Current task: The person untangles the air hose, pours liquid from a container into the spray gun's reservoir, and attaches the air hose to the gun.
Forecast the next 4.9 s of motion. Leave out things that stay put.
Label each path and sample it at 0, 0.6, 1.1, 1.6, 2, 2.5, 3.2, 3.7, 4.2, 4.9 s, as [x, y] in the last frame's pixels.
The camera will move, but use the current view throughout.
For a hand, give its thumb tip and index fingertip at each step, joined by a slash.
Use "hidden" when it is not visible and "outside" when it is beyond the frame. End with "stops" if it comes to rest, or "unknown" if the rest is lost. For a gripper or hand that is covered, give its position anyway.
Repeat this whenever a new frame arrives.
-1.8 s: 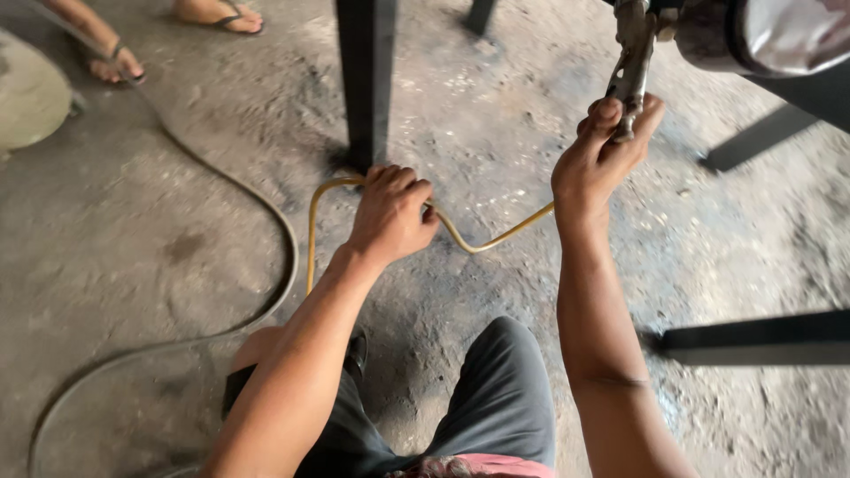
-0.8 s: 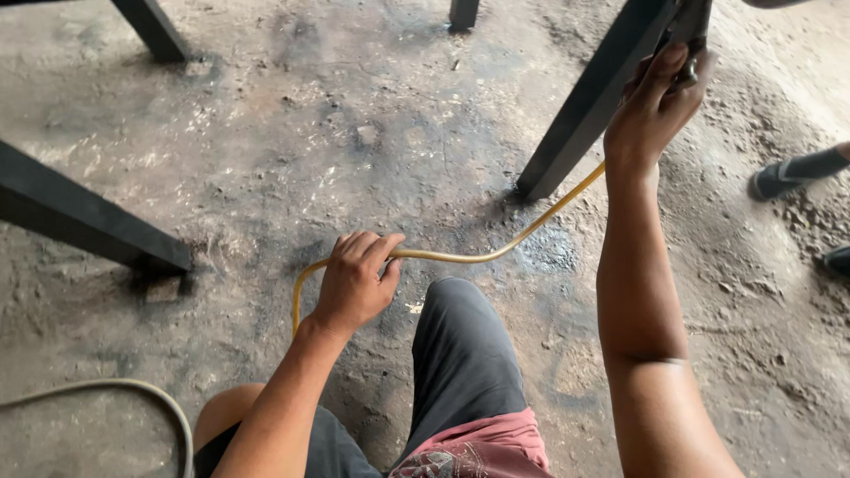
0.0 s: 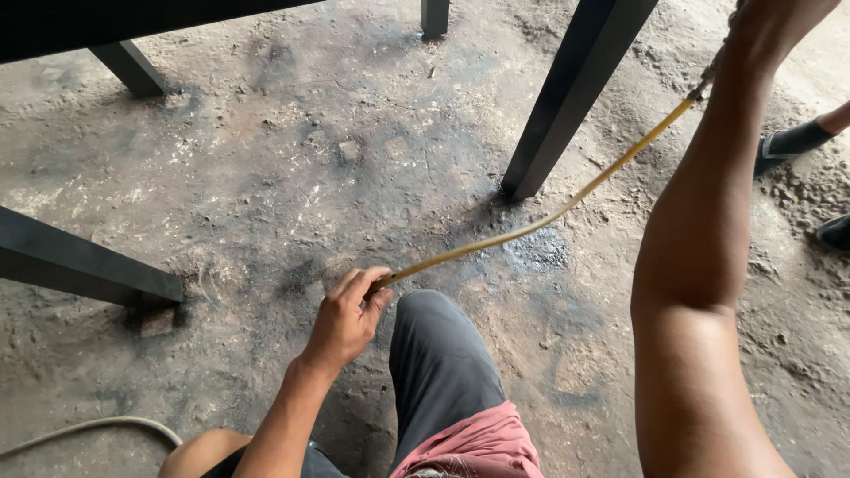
metal spray gun with paint cup: outside outside [124, 12] outside outside [90, 50] [531, 4] outside outside [104, 36]
yellow air hose: [458, 252] [315, 274] [248, 308] [187, 316] [39, 423] [262, 288] [377, 270] [438, 268] [399, 265] [237, 296]
left hand: [391, 292]/[387, 271] [227, 276]/[215, 263] [182, 302]/[172, 303] [152, 325]/[148, 333] [140, 324]/[131, 329] [231, 280]/[217, 278] [345, 261]/[330, 255] [390, 275]/[385, 260] [348, 268]/[338, 259] [192, 292]/[184, 298]

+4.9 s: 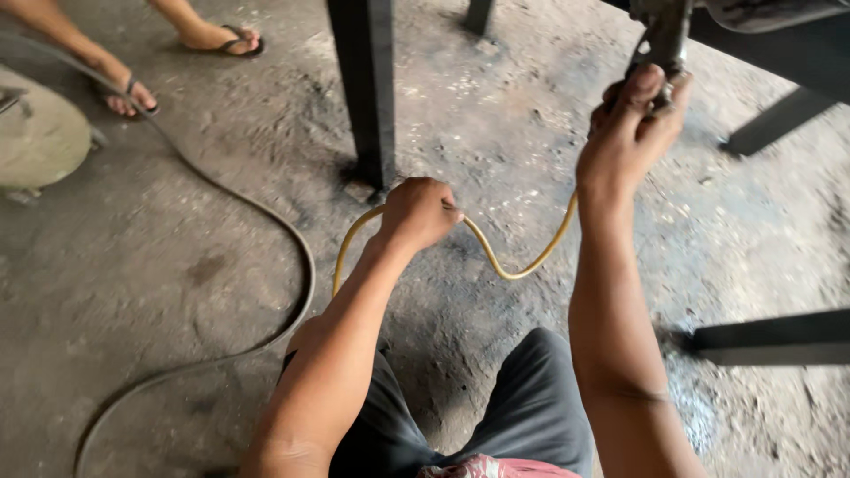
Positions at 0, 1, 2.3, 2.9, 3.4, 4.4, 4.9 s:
metal spray gun with paint cup: [668, 27] [764, 92] outside [629, 54] [422, 5] outside outside
yellow air hose: [483, 243] [527, 268] [610, 309] [473, 234] [452, 208] [641, 346] [695, 345]
left hand: [461, 214]/[450, 212] [511, 239]/[496, 235] [573, 274]/[565, 266] [449, 195]/[436, 191] [433, 192]/[425, 187] [617, 302]/[607, 293] [689, 289]/[681, 277]
right hand: [658, 72]/[641, 79] [731, 151]/[720, 155] outside [615, 106]/[609, 120] [419, 27]/[438, 39] outside outside

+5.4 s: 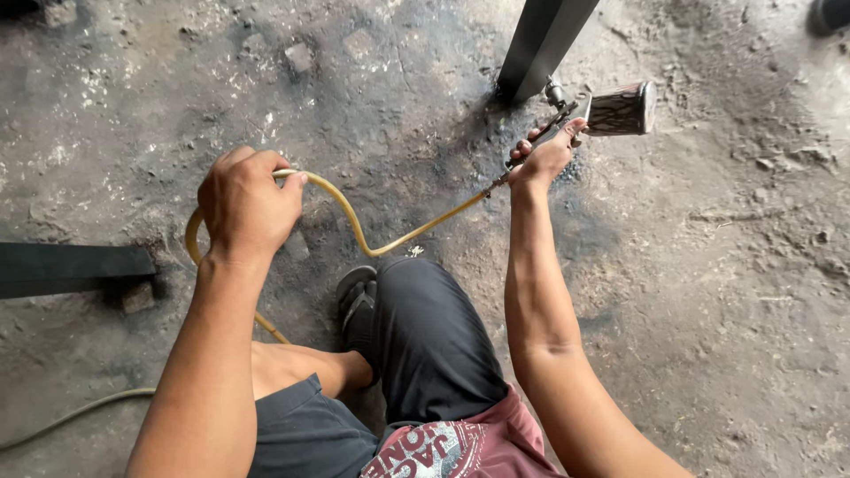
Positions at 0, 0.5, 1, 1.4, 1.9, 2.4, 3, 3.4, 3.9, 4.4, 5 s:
metal spray gun with paint cup: [571, 117] [558, 131] outside outside [591, 110] [597, 98] [629, 81] [654, 67] [584, 127] outside outside
yellow air hose: [348, 210] [361, 192] [405, 156] [409, 163] [408, 198] [413, 187] [447, 152] [441, 192] [442, 195] [410, 171] [578, 226]
left hand: [302, 176]/[286, 171] [325, 167]/[311, 163] [352, 119]/[338, 117] [368, 132]/[353, 130] [393, 166]/[379, 159] [390, 155]/[376, 150] [402, 132]/[389, 127] [424, 163]/[411, 158] [424, 171]/[412, 165] [355, 124]/[341, 120] [511, 186]/[494, 181]
right hand: [588, 122]/[547, 131] [564, 131]/[527, 144] outside outside [601, 123]/[558, 128] [611, 108]/[567, 113] unknown

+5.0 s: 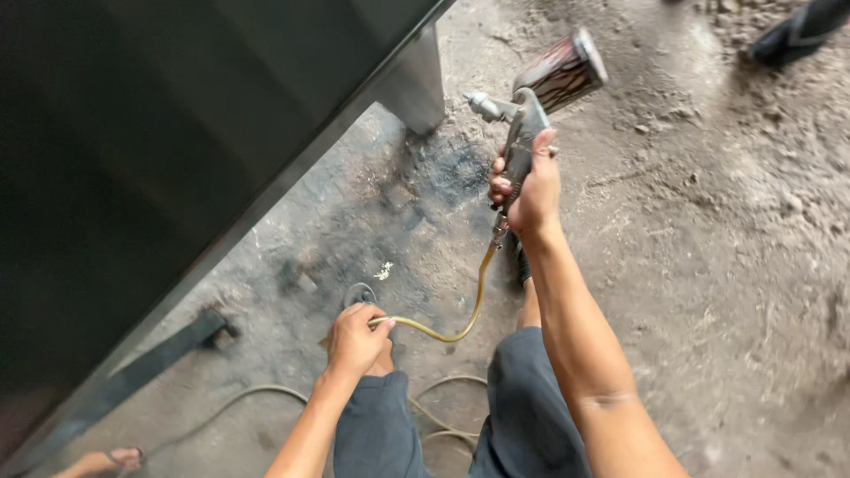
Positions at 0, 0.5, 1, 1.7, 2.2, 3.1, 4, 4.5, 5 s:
metal spray gun with paint cup: [529, 117] [492, 105] [505, 87] outside [542, 19] outside outside outside outside
yellow air hose: [428, 331] [500, 261] [511, 292] [582, 231] [628, 257] outside outside outside outside
left hand: [390, 320]/[381, 318] [472, 262]/[464, 262] [487, 303]/[477, 303] [546, 247]/[535, 247] [581, 281]/[569, 285] outside outside outside outside
right hand: [557, 134]/[507, 154] [502, 111]/[491, 139] [523, 97]/[503, 129] outside/[511, 48] [563, 27]/[558, 61] outside outside outside outside

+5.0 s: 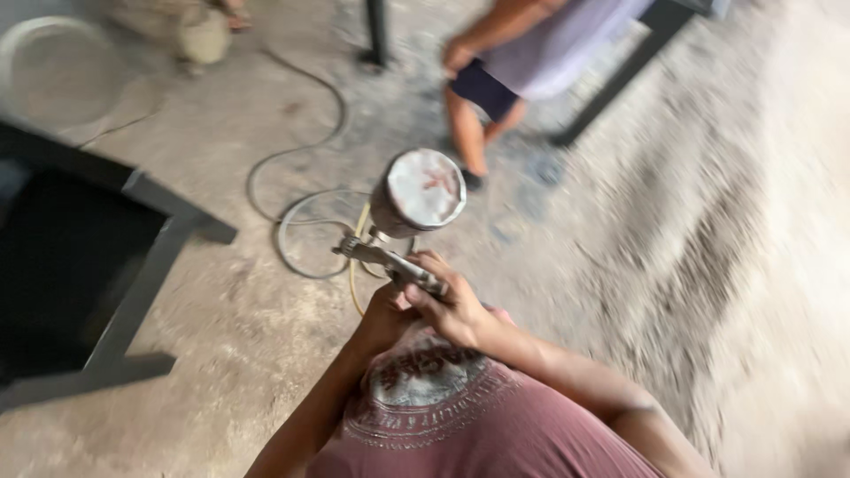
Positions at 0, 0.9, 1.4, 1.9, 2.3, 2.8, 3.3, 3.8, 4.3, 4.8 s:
metal spray gun with paint cup: [398, 252] [487, 335] [461, 404] [376, 466] outside outside [388, 425] outside outside outside
yellow air hose: [353, 272] [564, 353] [520, 387] [469, 401] [468, 431] [464, 434] [460, 438] outside [386, 436] outside
left hand: [433, 312]/[429, 285] [515, 355]/[506, 368] [480, 425]/[475, 437] outside outside outside [412, 467]/outside outside outside outside
right hand: [409, 288]/[402, 269] [636, 472]/outside [623, 469]/[623, 477] outside outside outside outside outside outside outside

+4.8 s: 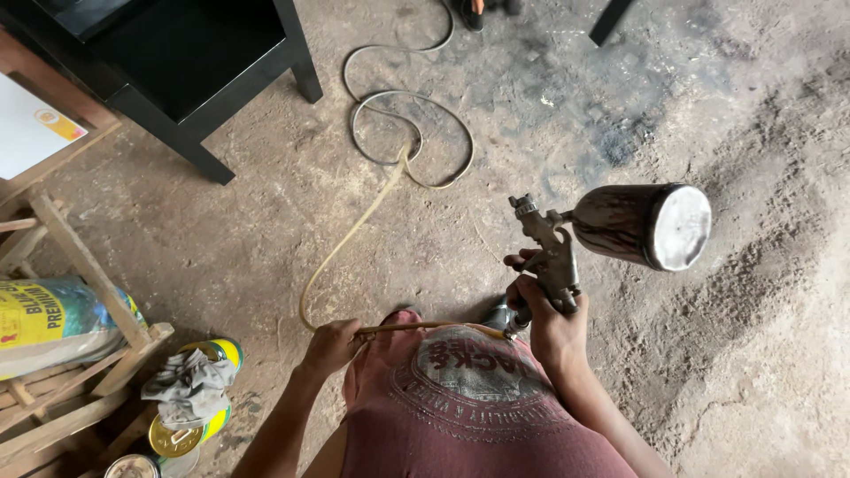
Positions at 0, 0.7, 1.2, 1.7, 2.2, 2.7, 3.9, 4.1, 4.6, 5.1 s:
metal spray gun with paint cup: [558, 246] [524, 224] [500, 231] [508, 238] [511, 236] [503, 235] [509, 247] [509, 248] [509, 239] [461, 247]
yellow air hose: [325, 263] [287, 243] [281, 249] [287, 252] [291, 244] [289, 247] [298, 251] [297, 254] [278, 266] [262, 357]
left hand: [367, 336]/[355, 333] [372, 310]/[356, 310] [379, 312]/[365, 314] [386, 308]/[369, 307] [388, 300]/[375, 298] [389, 301]/[373, 299] [393, 306]/[375, 305] [391, 307]/[374, 308] [385, 301]/[377, 301] [454, 318]/[444, 297]
right hand: [526, 278]/[523, 256] [502, 264]/[497, 243] [490, 271]/[484, 244] [497, 277]/[492, 250] [501, 275]/[496, 248] [494, 276]/[488, 252] [500, 288]/[493, 266] [501, 288]/[495, 265] [498, 285]/[491, 263] [462, 286]/[444, 255]

